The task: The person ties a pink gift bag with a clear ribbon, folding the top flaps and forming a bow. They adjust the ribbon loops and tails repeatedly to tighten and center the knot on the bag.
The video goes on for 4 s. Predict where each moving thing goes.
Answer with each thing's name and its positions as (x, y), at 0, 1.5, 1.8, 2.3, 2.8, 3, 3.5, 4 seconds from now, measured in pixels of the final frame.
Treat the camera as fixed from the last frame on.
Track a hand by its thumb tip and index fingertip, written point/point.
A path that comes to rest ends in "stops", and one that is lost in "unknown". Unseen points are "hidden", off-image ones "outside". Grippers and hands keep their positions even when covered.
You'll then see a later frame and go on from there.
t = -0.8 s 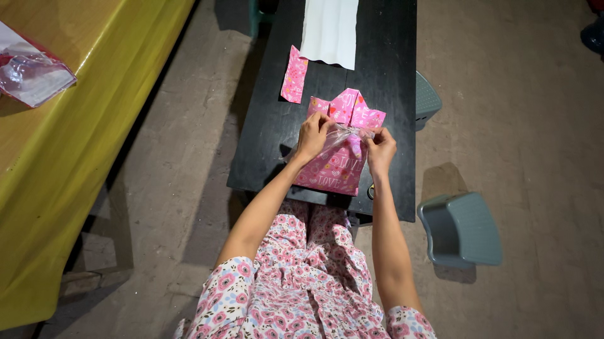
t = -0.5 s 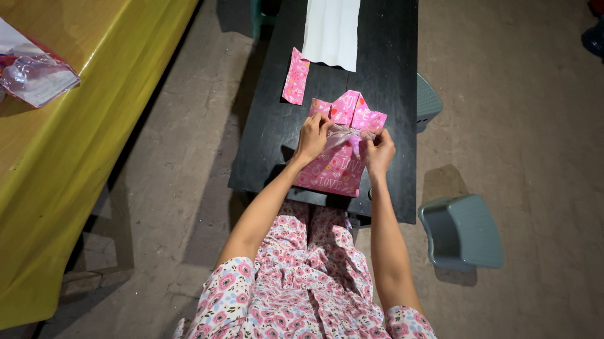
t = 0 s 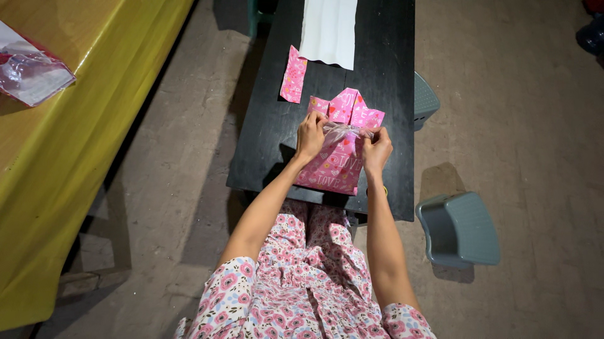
left hand: (324, 119)/(322, 121) (332, 144)/(324, 141) (330, 139)/(323, 139) (335, 136)/(328, 139) (339, 144)/(337, 140) (338, 132)/(339, 124) (341, 136)/(344, 129) (340, 135)/(345, 133)
right hand: (364, 131)/(369, 133) (348, 146)/(352, 144) (356, 146)/(359, 142) (340, 146)/(347, 143) (349, 138)/(347, 139) (345, 138)/(346, 137) (349, 142)/(352, 140) (345, 152)/(344, 145)

